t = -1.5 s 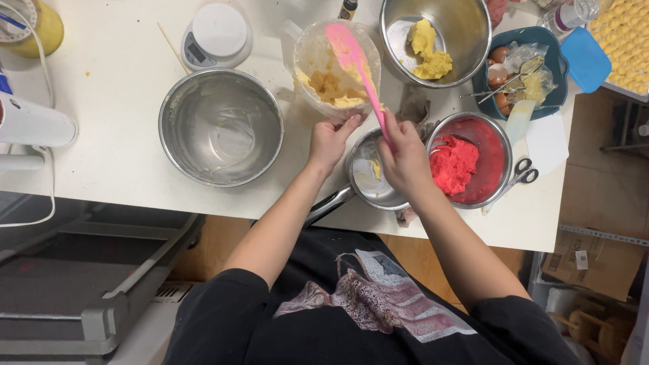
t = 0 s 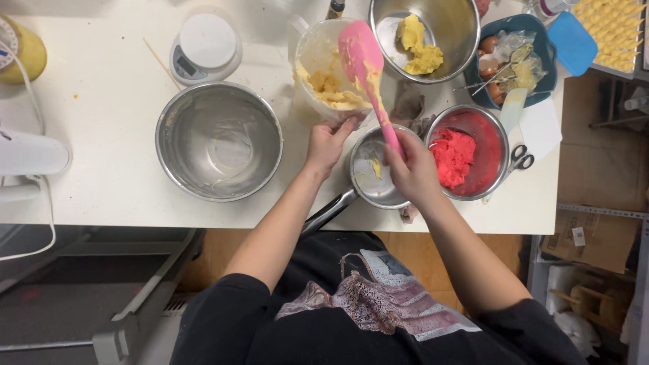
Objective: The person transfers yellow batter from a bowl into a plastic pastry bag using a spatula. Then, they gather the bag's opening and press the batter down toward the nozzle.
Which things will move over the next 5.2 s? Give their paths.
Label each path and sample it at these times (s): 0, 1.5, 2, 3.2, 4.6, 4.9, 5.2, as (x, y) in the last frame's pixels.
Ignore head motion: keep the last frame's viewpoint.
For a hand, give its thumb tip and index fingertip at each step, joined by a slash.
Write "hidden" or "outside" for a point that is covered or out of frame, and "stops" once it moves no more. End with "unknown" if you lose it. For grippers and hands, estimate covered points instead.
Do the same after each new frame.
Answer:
pink silicone spatula: (372, 85) (385, 96) (410, 143) (369, 90) (370, 98) (372, 124) (386, 98)
right hand: (387, 148)/(385, 134) (391, 159)/(390, 138) (417, 202)/(415, 180) (377, 148)/(385, 127) (386, 157)/(386, 134) (399, 178)/(397, 159) (414, 158)/(411, 137)

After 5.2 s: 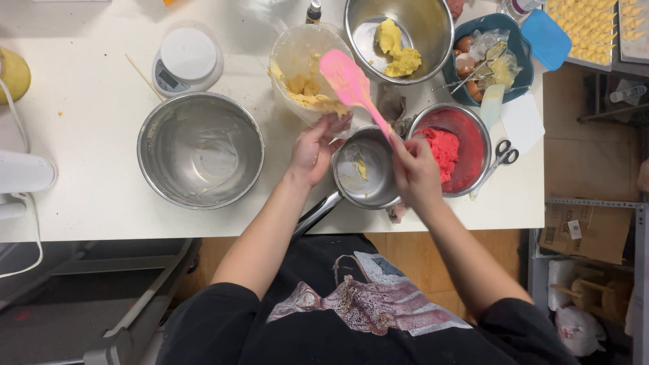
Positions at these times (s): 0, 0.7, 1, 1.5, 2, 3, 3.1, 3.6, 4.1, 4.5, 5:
pink silicone spatula: (365, 101) (415, 130) (381, 102) (384, 112) (415, 100) (349, 95) (353, 97) (392, 132) (391, 100) (384, 99) (346, 95)
right hand: (397, 158)/(391, 138) (470, 180)/(456, 155) (427, 144)/(414, 138) (442, 132)/(438, 132) (468, 161)/(457, 145) (384, 138)/(381, 119) (388, 142)/(386, 124) (437, 172)/(432, 153) (422, 149)/(411, 146) (414, 148)/(393, 162) (365, 148)/(365, 155)

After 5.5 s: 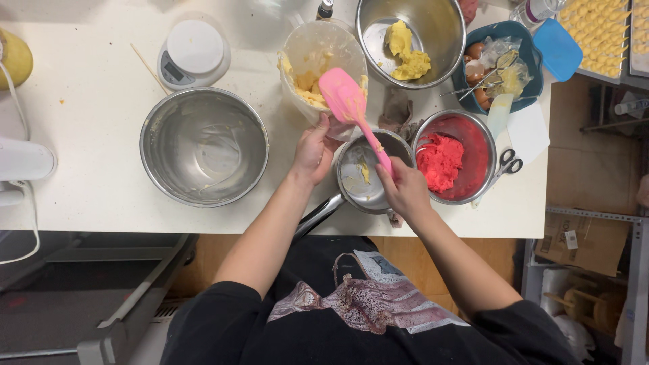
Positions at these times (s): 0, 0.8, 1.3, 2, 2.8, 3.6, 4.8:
pink silicone spatula: (360, 121) (429, 170) (403, 176) (392, 177) (419, 170) (396, 129) (359, 160)
clear plastic pastry bag with yellow batter: (319, 71) (325, 77) (331, 79) (331, 79) (331, 79) (331, 74) (344, 79)
left hand: (322, 114)/(344, 110) (323, 114)/(343, 112) (324, 136)/(336, 132) (350, 197)/(352, 202) (331, 171)/(334, 167) (338, 119)/(345, 118) (291, 111)/(294, 100)
right hand: (378, 166)/(383, 167) (450, 220)/(451, 214) (423, 214)/(423, 217) (418, 193)/(422, 204) (449, 217)/(442, 206) (449, 176)/(447, 168) (401, 97)/(394, 114)

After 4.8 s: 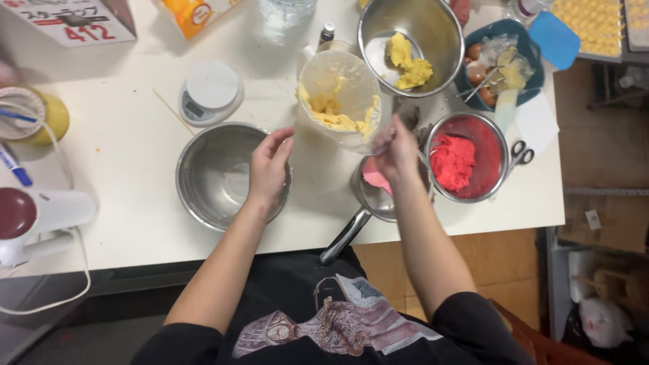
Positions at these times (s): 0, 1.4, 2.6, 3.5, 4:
clear plastic pastry bag with yellow batter: (340, 99) (237, 70) (200, 138) (266, 126) (261, 124)
left hand: (290, 140)/(292, 129) (75, 122)/(139, 102) (114, 179)/(99, 178) (179, 157)/(200, 141) (205, 143)/(219, 136)
right hand: (398, 110)/(392, 127) outside (221, 76)/(259, 92) (336, 65)/(355, 93) (314, 64)/(334, 88)

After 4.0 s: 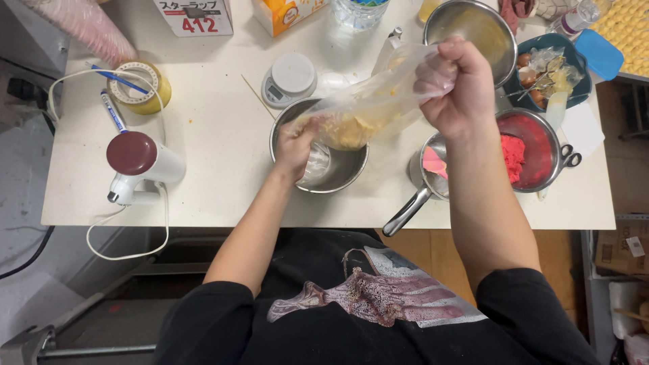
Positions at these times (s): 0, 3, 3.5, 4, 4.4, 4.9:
clear plastic pastry bag with yellow batter: (367, 107) (330, 107) (328, 108) (361, 77) (347, 96) (350, 101)
left hand: (318, 119)/(327, 116) (428, 10)/(433, 10) unknown
right hand: (449, 45)/(463, 66) (329, 115)/(323, 107) (314, 109)/(312, 85) (333, 92)/(331, 86) (350, 89)/(346, 80) (356, 92)/(348, 89)

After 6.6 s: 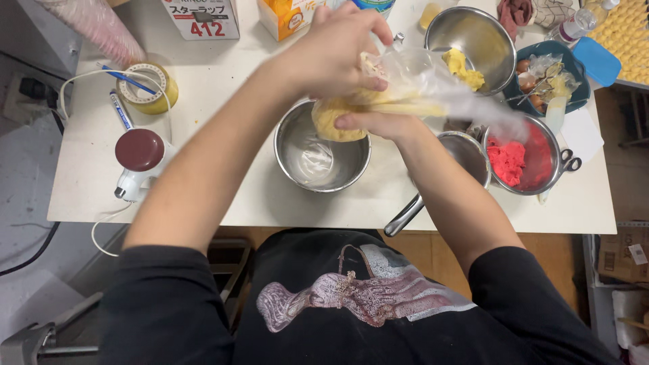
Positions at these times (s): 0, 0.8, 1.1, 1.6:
clear plastic pastry bag with yellow batter: (385, 97) (391, 104) (402, 104) (403, 106)
left hand: (377, 89)/(377, 58) (366, 140)/(337, 104) (346, 152)/(353, 100) (333, 144)/(356, 122)
right hand: (342, 119)/(331, 92) (369, 80)/(352, 115) (381, 71)/(353, 96) (373, 72)/(352, 98)

